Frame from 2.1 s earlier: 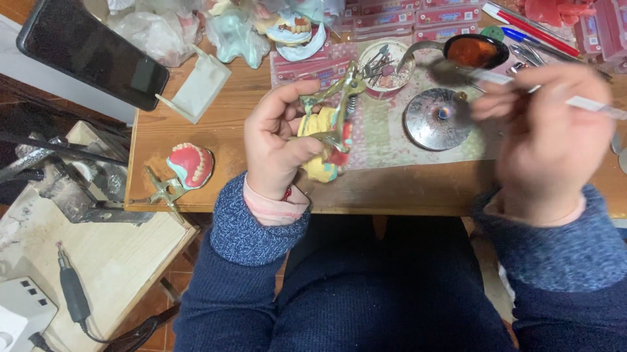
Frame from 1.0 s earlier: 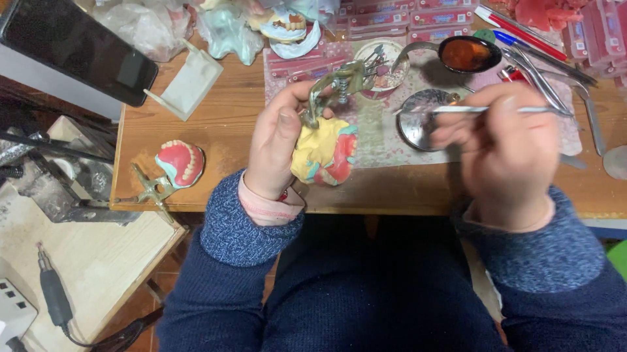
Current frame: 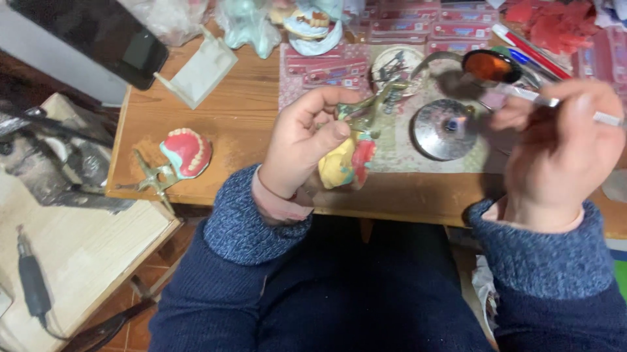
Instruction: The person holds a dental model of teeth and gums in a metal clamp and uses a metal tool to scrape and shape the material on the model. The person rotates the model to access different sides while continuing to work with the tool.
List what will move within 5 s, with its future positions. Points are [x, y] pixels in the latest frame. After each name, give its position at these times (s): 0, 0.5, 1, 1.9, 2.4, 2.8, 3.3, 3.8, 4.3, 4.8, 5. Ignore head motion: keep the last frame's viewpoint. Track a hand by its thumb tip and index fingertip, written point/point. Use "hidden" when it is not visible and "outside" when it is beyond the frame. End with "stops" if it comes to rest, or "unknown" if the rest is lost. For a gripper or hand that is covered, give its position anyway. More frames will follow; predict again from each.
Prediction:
yellow dental model with pink wax gums in a metal clamp: [347, 143] [354, 138] [349, 137] [357, 136] [360, 141] [358, 140] [353, 134] [356, 135] stops
thin metal wax spatula: [552, 103] [568, 94] [429, 155] [580, 93] [449, 157] [429, 179] [577, 98] [488, 137] [422, 191] [411, 205] [409, 199]
left hand: [345, 126]/[358, 102] [347, 112]/[359, 93] [349, 113]/[358, 95] [346, 109]/[363, 90] [347, 117]/[364, 91] [345, 118]/[362, 90] [337, 113]/[356, 87] [335, 113]/[356, 86] [341, 122]/[357, 88] [345, 143]/[359, 88] [346, 143]/[358, 88]
right hand: [588, 100]/[548, 108] [597, 97]/[557, 106] [418, 149]/[407, 147] [606, 87]/[566, 103] [465, 142]/[443, 145] [412, 178]/[409, 171] [599, 95]/[567, 103] [510, 125]/[483, 136] [404, 189]/[399, 177] [390, 205]/[389, 187] [389, 204]/[390, 184]

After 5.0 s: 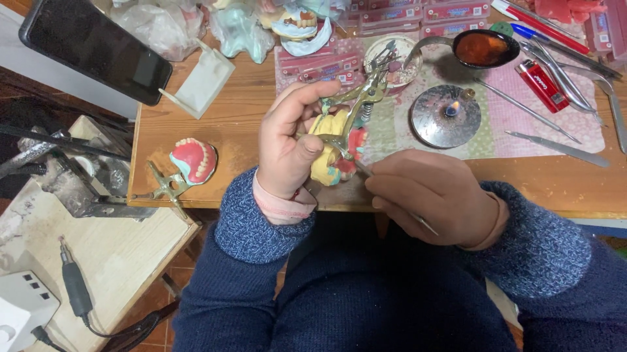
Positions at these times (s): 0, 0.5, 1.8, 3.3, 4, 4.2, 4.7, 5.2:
yellow dental model with pink wax gums in a metal clamp: [337, 135] [332, 136] [313, 124] [325, 135] [326, 132] [329, 135] stops
thin metal wax spatula: [392, 194] [399, 193] [571, 63] [419, 195] [579, 65] [563, 91] [444, 174] [444, 173]
left hand: [317, 145]/[333, 86] [303, 141]/[330, 91] [261, 94]/[319, 77] [299, 108]/[325, 82] [288, 106]/[322, 87] [291, 111]/[325, 88] [294, 113]/[330, 92] [293, 111]/[331, 89]
right hand: [374, 200]/[371, 180] [382, 205]/[377, 182] [600, 51]/[566, 69] [412, 197]/[400, 187] [598, 61]/[560, 77] [594, 75]/[543, 100] [440, 174]/[422, 167] [443, 171]/[424, 165]

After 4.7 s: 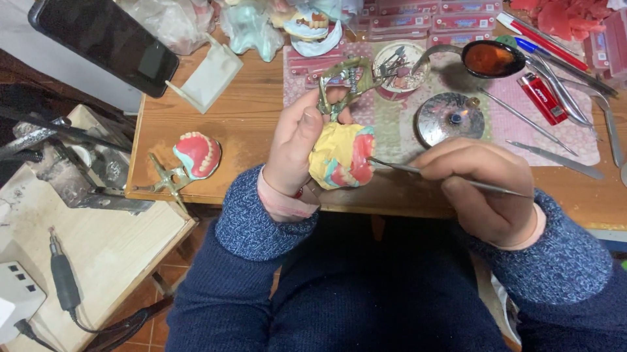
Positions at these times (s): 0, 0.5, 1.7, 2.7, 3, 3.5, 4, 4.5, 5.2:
yellow dental model with pink wax gums in a metal clamp: [340, 140] [337, 138] [330, 129] [330, 131] [330, 131] [330, 132] [333, 129] [336, 142] [349, 126]
thin metal wax spatula: [453, 179] [454, 177] [503, 141] [430, 179] [449, 170] [496, 169] [578, 87] [571, 88] [578, 89]
left hand: [310, 111]/[343, 93] [309, 109]/[345, 91] [288, 108]/[330, 80] [292, 109]/[330, 82] [290, 109]/[329, 83] [293, 130]/[328, 80] [324, 133]/[319, 77] [322, 152]/[336, 108] [348, 137]/[326, 83]
right hand: [449, 179]/[432, 171] [453, 175]/[435, 169] [525, 129]/[490, 145] [418, 188]/[408, 171] [447, 168]/[432, 162] [489, 172]/[462, 162] [611, 94]/[569, 99] [609, 100]/[567, 103] [611, 80]/[568, 96]

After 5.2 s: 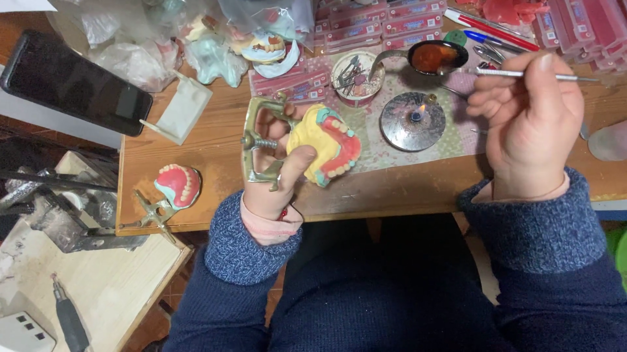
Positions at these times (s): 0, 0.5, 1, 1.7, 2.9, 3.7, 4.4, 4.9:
thin metal wax spatula: [519, 74] [451, 137] [427, 164] [421, 178] [491, 113] [491, 112] [493, 113] [473, 137]
left hand: [308, 152]/[281, 103] [321, 162]/[285, 124] [321, 164]/[287, 126] [323, 163]/[288, 129] [320, 150]/[284, 118] [316, 145]/[283, 111] stops
right hand: [546, 62]/[512, 82] [482, 115]/[453, 138] [431, 160]/[412, 163] [413, 177]/[402, 169] [507, 94]/[475, 111] [505, 101]/[476, 113] [506, 103]/[477, 114] [494, 114]/[464, 133]

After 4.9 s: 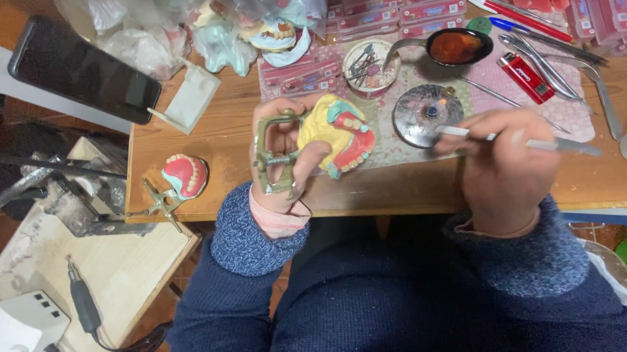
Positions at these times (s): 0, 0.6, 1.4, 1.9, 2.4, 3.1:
yellow dental model with pink wax gums in a metal clamp: [319, 136] [319, 137] [317, 137] [315, 135] [337, 136] [330, 138]
thin metal wax spatula: [495, 138] [440, 171] [432, 170] [425, 188] [552, 88] [505, 133]
left hand: [328, 146]/[295, 107] [332, 146]/[302, 110] [330, 146]/[299, 107] [328, 145]/[297, 106] [336, 141]/[321, 100] [326, 144]/[305, 109]
right hand: [520, 113]/[485, 133] [439, 176]/[419, 171] [432, 175]/[414, 161] [416, 196]/[403, 179] [558, 79]/[534, 84] [488, 135]/[487, 131]

